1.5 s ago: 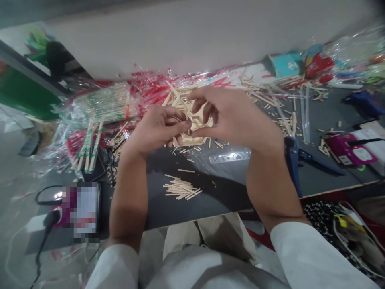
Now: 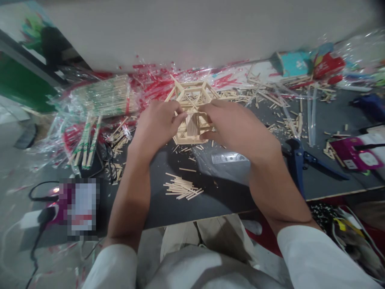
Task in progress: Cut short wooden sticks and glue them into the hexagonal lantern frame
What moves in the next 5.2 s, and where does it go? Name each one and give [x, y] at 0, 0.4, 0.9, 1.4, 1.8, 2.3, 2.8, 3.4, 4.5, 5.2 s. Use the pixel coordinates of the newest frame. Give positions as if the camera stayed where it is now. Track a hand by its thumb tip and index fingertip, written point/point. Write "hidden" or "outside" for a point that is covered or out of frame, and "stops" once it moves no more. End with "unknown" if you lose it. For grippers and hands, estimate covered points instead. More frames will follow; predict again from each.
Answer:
blue hot glue gun: hidden hidden [260, 121] [260, 121] [260, 121] [260, 121] [260, 121] [260, 121] [255, 112] [242, 74]
left hand: [183, 116]/[181, 121] [185, 115]/[183, 121] [189, 116]/[192, 120] [189, 113]/[192, 117] [192, 115]/[192, 115] [196, 112]/[191, 118] [164, 93]/[166, 102] [161, 153]/[165, 155] [173, 161]/[171, 153] [164, 154]/[170, 151]
right hand: [206, 132]/[202, 123] [203, 133]/[203, 129] [201, 133]/[203, 131] [203, 135]/[202, 128] [201, 132]/[199, 126] [206, 135]/[202, 129] [225, 130]/[221, 134] [237, 129]/[238, 132] [250, 122]/[260, 108] [241, 92]/[238, 68]

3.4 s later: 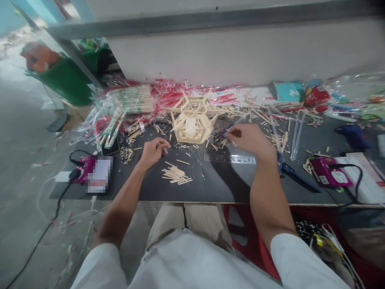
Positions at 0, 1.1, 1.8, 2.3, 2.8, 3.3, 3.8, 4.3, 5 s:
blue hot glue gun: [227, 132] [238, 122] [222, 95] [210, 102] [208, 104] [208, 104] [209, 103] [216, 97] [214, 94]
left hand: [165, 145]/[168, 147] [173, 153]/[173, 147] [167, 146]/[172, 145] [170, 147]/[175, 148] stops
right hand: [226, 135]/[228, 138] [239, 131]/[249, 122] [229, 106]/[228, 90] [222, 109]/[219, 102] [221, 110]/[220, 103] [222, 109]/[220, 104] [220, 109]/[221, 103] [221, 104]/[224, 97] [219, 100]/[224, 96]

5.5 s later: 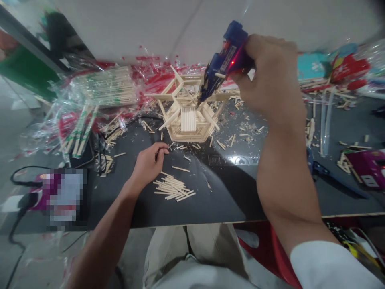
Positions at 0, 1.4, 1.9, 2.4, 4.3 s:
blue hot glue gun: [226, 61] [254, 30] [278, 79] [270, 128] [270, 128]
left hand: [162, 150]/[167, 148] [162, 153]/[170, 153] [175, 166]/[175, 170] [172, 165]/[174, 171] unknown
right hand: [233, 80]/[236, 68] [246, 71]/[243, 52] [263, 95]/[278, 96] unknown

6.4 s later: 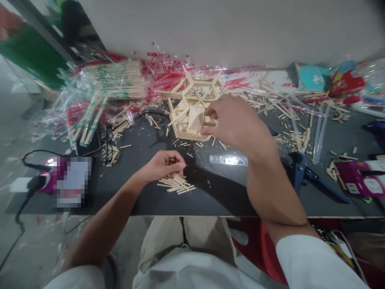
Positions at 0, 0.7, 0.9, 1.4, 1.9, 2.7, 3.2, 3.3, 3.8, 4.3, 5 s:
blue hot glue gun: [273, 132] [273, 132] [273, 132] [273, 132] [273, 132] [273, 132] [254, 124] [250, 121] [272, 98] [266, 88] [252, 68]
short wooden stick: hidden hidden hidden hidden hidden [157, 162] [161, 159] [162, 156] [156, 148] hidden hidden
left hand: [191, 168]/[182, 169] [189, 164]/[182, 167] [189, 164]/[182, 168] [189, 164]/[182, 168] [189, 165]/[182, 167] [162, 146]/[159, 147] [160, 157]/[158, 161] [160, 154]/[159, 158] [150, 150]/[158, 146] [162, 111]/[165, 115] [159, 114]/[162, 118]
right hand: [202, 130]/[206, 121] [199, 132]/[204, 121] [202, 131]/[205, 122] [205, 110]/[207, 108] [203, 94]/[203, 101] [248, 105]/[253, 111] [242, 130]/[255, 123] [244, 129]/[254, 122] [257, 116]/[272, 99] unknown

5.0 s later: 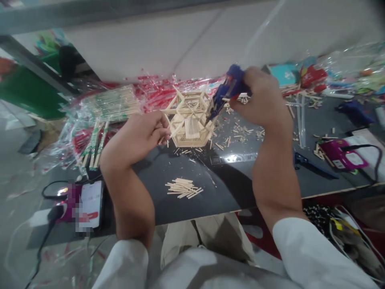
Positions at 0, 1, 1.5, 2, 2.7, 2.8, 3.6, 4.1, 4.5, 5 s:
blue hot glue gun: [229, 88] [212, 97] [213, 97] [216, 92] [220, 86] [220, 86] [248, 104] [250, 109] [252, 114] [255, 123]
short wooden stick: hidden hidden hidden hidden hidden hidden hidden [201, 120] [197, 126] [198, 128]
left hand: [161, 132]/[164, 135] [171, 131]/[171, 134] [172, 128]/[171, 134] [170, 128]/[169, 131] [170, 124]/[171, 128] [170, 123]/[172, 126] [187, 123]/[186, 111] [202, 118]/[196, 107] [199, 123]/[197, 112] [184, 114]/[183, 110]
right hand: [232, 101]/[230, 91] [225, 107]/[223, 103] [226, 107]/[225, 103] [227, 102]/[223, 99] [231, 96]/[225, 92] [230, 96]/[225, 92] [252, 112]/[251, 110] [203, 131]/[195, 112] [199, 135]/[188, 128] [202, 136]/[200, 129]

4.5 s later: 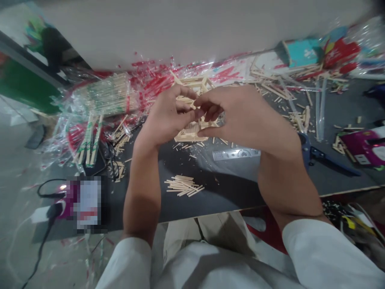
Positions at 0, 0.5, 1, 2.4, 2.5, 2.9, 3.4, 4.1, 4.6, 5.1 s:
blue hot glue gun: [263, 102] [267, 113] [267, 113] [267, 113] [267, 113] [267, 113] [267, 113] [267, 113] [248, 117] hidden
left hand: [199, 115]/[197, 101] [182, 105]/[180, 100] [186, 108]/[185, 103] [196, 107]/[198, 113] [197, 107]/[199, 112] [198, 107]/[199, 115] [196, 107]/[198, 114] [156, 72]/[157, 93] [145, 80]/[144, 99] [150, 101]/[151, 100]
right hand: [199, 129]/[187, 121] [204, 129]/[202, 121] [202, 127]/[204, 124] [205, 131]/[204, 114] [205, 130]/[205, 117] [202, 130]/[207, 127] [205, 129]/[206, 127] [247, 113]/[257, 108] [246, 124]/[249, 118] unknown

